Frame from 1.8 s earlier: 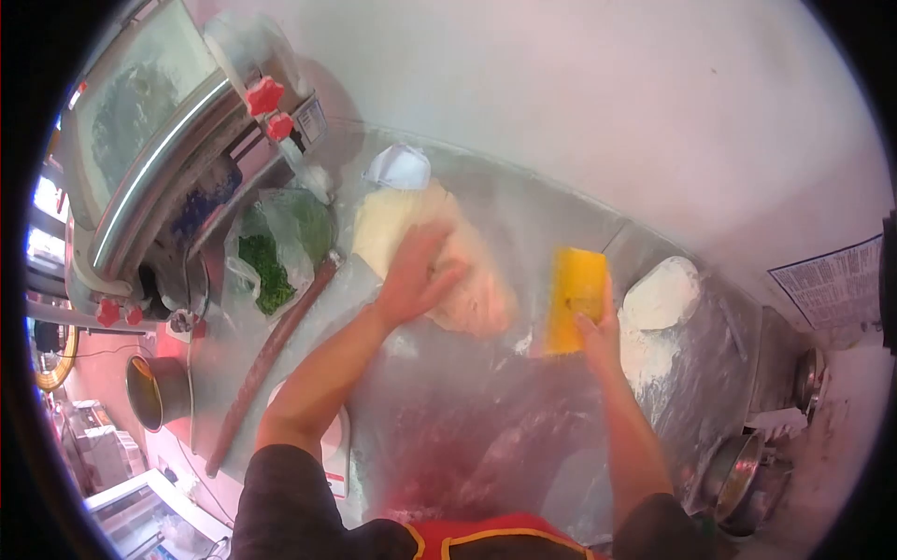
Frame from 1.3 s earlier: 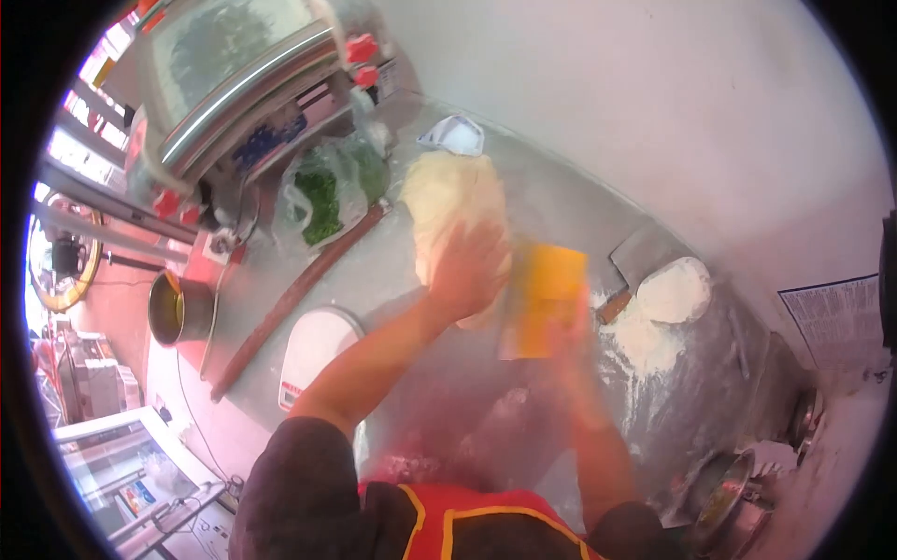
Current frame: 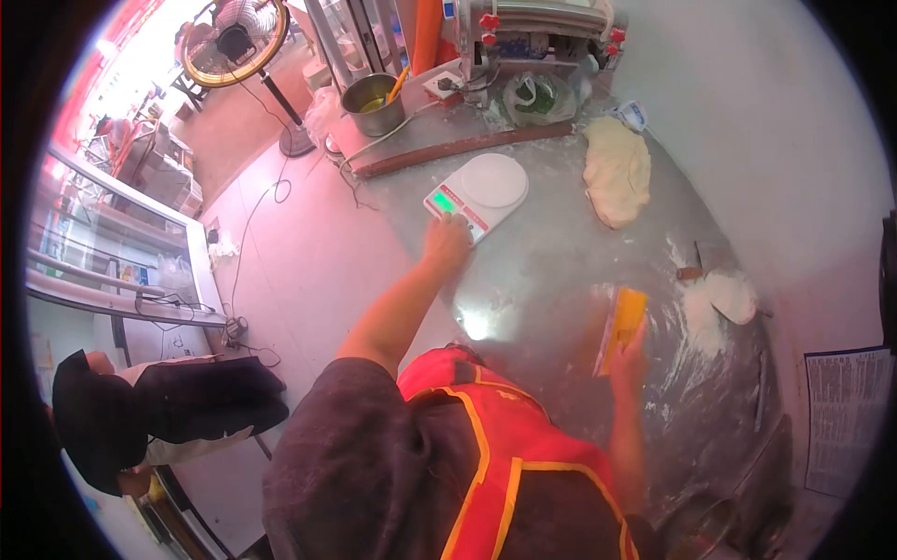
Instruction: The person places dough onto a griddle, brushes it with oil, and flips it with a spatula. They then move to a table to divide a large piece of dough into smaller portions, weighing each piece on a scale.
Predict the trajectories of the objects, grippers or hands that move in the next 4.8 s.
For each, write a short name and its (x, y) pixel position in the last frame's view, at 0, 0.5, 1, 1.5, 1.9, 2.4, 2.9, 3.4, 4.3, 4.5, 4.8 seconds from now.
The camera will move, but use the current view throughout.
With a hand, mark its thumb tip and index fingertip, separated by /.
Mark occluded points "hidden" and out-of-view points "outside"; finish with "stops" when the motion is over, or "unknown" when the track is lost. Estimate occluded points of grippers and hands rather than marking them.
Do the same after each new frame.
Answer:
yellow dough scraper: (621, 330) (626, 325) (665, 405) (675, 431) (675, 400) (666, 189) (638, 175) (603, 187) (626, 156) (615, 156) (607, 163)
left hand: (463, 238)/(463, 226) (567, 281)/(563, 246) (671, 322)/(686, 308) (596, 324)/(617, 306) (583, 367)/(604, 342) (625, 209)/(617, 168) (616, 231)/(624, 202) (604, 221)/(617, 207) (616, 197)/(623, 168) (616, 201)/(621, 173) (619, 212)/(625, 193)
right hand: (624, 344)/(647, 316) (626, 336)/(636, 330) (657, 416)/(663, 417) (664, 446)/(668, 445) (665, 419)/(673, 414) (679, 213)/(686, 206) (655, 193)/(656, 182) (620, 203)/(620, 188) (644, 171)/(645, 163) (634, 170)/(635, 159) (627, 178)/(628, 168)

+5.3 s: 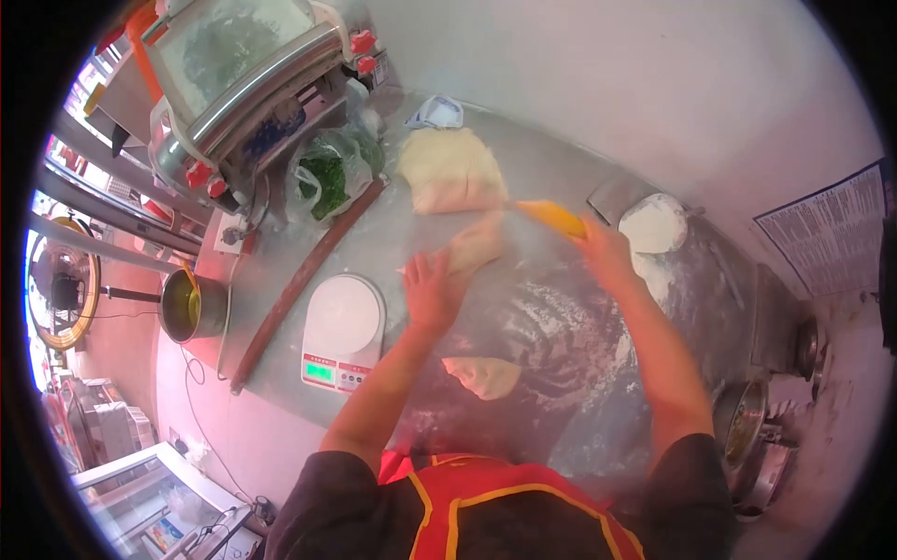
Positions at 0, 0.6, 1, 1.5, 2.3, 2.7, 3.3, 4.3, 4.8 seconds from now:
yellow dough scraper: (551, 217) (512, 257) (616, 342) (622, 372) (615, 405) (546, 408) (524, 423) (521, 428) (521, 435)
tapered dough piece: (482, 375) (482, 375) (482, 375) (482, 375) (482, 375) (489, 378) (333, 310) (441, 374) (444, 382)
long dough piece: (467, 248) (455, 242) (520, 308) (530, 273) (532, 298) (515, 292) stops
left hand: (461, 275)/(449, 247) (463, 253)/(452, 224) (519, 296)/(521, 282) (530, 264)/(523, 251) (535, 325)/(548, 290) (490, 398)/(499, 372) (339, 333)/(331, 308) (437, 382)/(430, 352) (363, 412)/(357, 387)
right hand: (576, 240)/(580, 217) (514, 263)/(536, 228) (624, 351)/(651, 317) (626, 387)/(663, 360) (616, 421)/(655, 394) (552, 426)/(590, 396) (530, 442)/(555, 403) (529, 435)/(553, 410) (528, 442)/(549, 413)

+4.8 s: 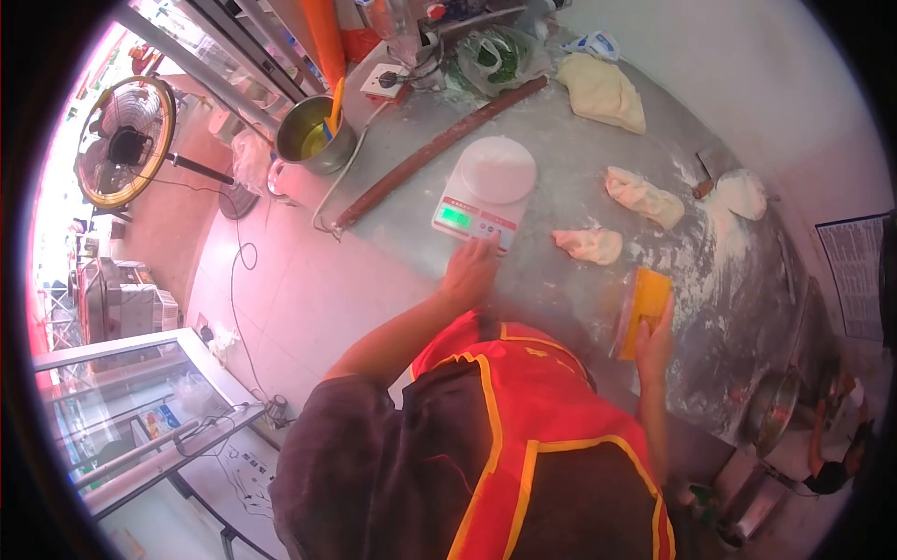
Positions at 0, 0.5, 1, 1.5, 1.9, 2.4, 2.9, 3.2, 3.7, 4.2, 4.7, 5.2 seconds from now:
yellow dough scraper: (643, 314) (642, 313) (644, 312) (643, 312) (644, 288) (505, 177) (487, 174) (547, 232) (544, 231) (626, 252) (620, 255) (501, 184)
tapered dough piece: (589, 245) (590, 245) (576, 224) (501, 158) (495, 165) (483, 164) (499, 157) (492, 166) stops
small dough scrap: hidden hidden hidden hidden hidden hidden hidden hidden (425, 193) (500, 229) (569, 266) (569, 266)
left hand: (494, 266)/(498, 237) (555, 261)/(561, 239) (573, 230)/(577, 215) (473, 155)/(466, 139) (435, 182)/(431, 171) (487, 183)/(471, 170) (480, 184)/(472, 180) (473, 188)/(463, 179) (411, 182)/(420, 179) (555, 250)/(552, 232) (470, 203)/(468, 193) (478, 185)/(466, 188)
right hand: (648, 322)/(673, 294) (643, 322)/(670, 293) (645, 324)/(671, 295) (643, 322)/(671, 294) (646, 307)/(674, 273) (530, 210)/(522, 157) (512, 200)/(497, 151) (573, 260)/(569, 206) (567, 266)/(571, 213) (637, 277)/(660, 230) (629, 281)/(651, 234) (540, 216)/(515, 175)

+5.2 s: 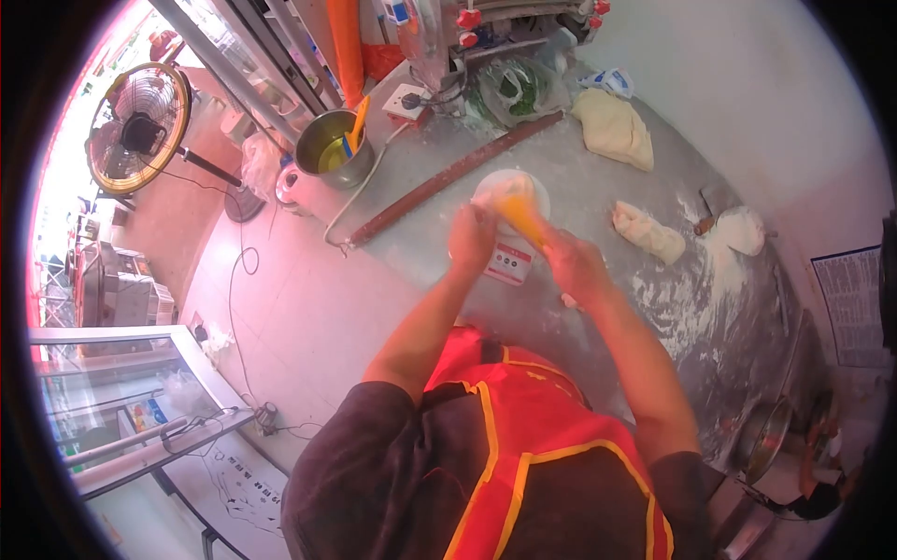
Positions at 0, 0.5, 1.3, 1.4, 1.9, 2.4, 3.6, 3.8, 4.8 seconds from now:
yellow dough scraper: (520, 217) (513, 225) (622, 316) (623, 316) (637, 314) (690, 292) (659, 209) (662, 229) (530, 205)
tapered dough piece: (507, 192) (506, 195) (506, 195) (506, 195) (514, 191) (600, 233) (592, 235) stops
rounded dough piece: hidden hidden hidden hidden hidden hidden (523, 192) (522, 196) (503, 191)
left hand: (494, 215)/(481, 216) (466, 214)/(463, 217) (559, 292)/(560, 286) (558, 290)/(559, 285) (521, 207)/(521, 176) (606, 238)/(602, 216) (529, 186)/(521, 168) (518, 176)/(512, 169) (501, 203)/(492, 192)
right hand: (554, 249)/(535, 209) (546, 261)/(525, 217) (638, 333)/(657, 292) (637, 334)/(658, 293) (649, 336)/(674, 301) (691, 309)/(723, 285) (655, 228)/(676, 199) (663, 233)/(686, 206) (546, 225)/(554, 172)

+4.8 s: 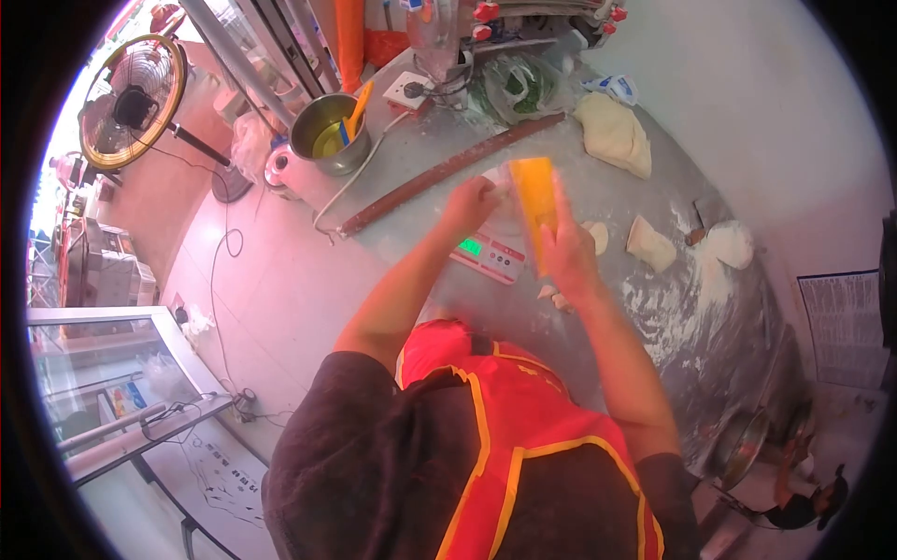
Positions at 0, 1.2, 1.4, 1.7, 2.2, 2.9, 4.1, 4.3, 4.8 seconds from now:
yellow dough scraper: (533, 207) (608, 303) (612, 309) (619, 316) (625, 315) (688, 261) (683, 244) (663, 254) (560, 225)
long dough piece: (650, 244) (650, 244) (650, 244) (650, 244) (650, 244) (644, 245) (513, 195) (515, 194) (506, 188)
rounded dough piece: (502, 189) (512, 195) (512, 195) (512, 195) (525, 193) (587, 192) stops
left hand: (500, 202)/(490, 189) (537, 286)/(544, 271) (538, 301)/(554, 288) (518, 251)/(530, 235) (531, 205)/(530, 179) (648, 252)/(652, 226) (509, 181)/(498, 159) (482, 178)/(473, 171) (488, 188)/(482, 178)
right hand: (547, 228)/(560, 176) (617, 317)/(642, 277) (621, 324)/(646, 284) (628, 333)/(656, 296) (632, 334)/(659, 300) (686, 275)/(712, 254) (685, 254)/(709, 230) (669, 268)/(697, 237) (569, 248)/(589, 196)

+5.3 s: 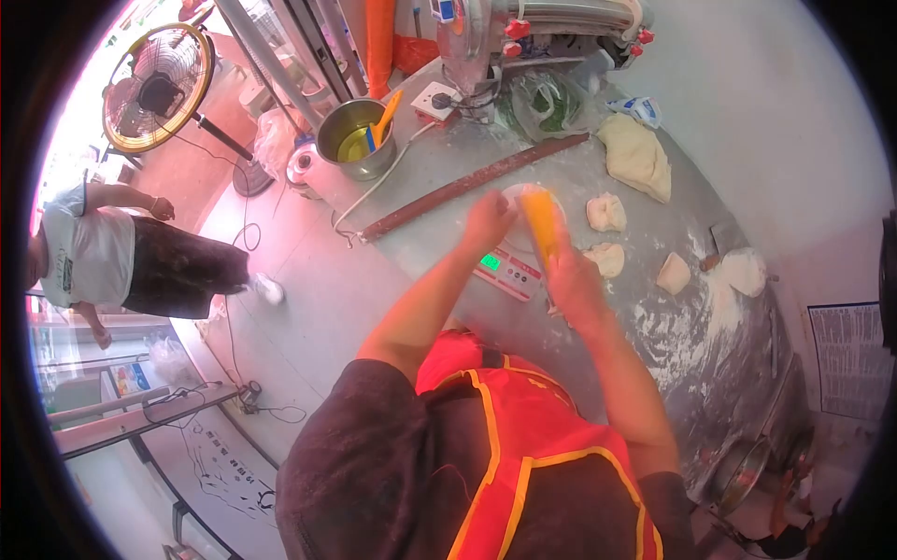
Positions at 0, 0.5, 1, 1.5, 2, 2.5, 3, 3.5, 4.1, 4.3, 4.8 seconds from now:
yellow dough scraper: (542, 224) (524, 216) (580, 287) (581, 301) (455, 376) (361, 367) (329, 348) (385, 338) (632, 374) (640, 359) (600, 248)
left hand: (514, 214)/(505, 208) (510, 215)/(500, 214) (481, 216)/(483, 215) (362, 268)/(364, 260) (208, 430)/(199, 421) (80, 334)/(78, 341) (64, 324)/(60, 337) (122, 240)/(135, 232) (457, 320)/(465, 315) (468, 313)/(471, 312) (519, 236)/(502, 221)
right hand: (557, 257)/(562, 211) (540, 255)/(533, 207) (584, 306)/(602, 258) (596, 309)/(613, 264) (483, 378)/(466, 334) (377, 373)/(364, 328) (348, 367)/(337, 318) (405, 356)/(409, 307) (639, 387)/(669, 354) (647, 374)/(670, 338) (615, 260)/(624, 213)

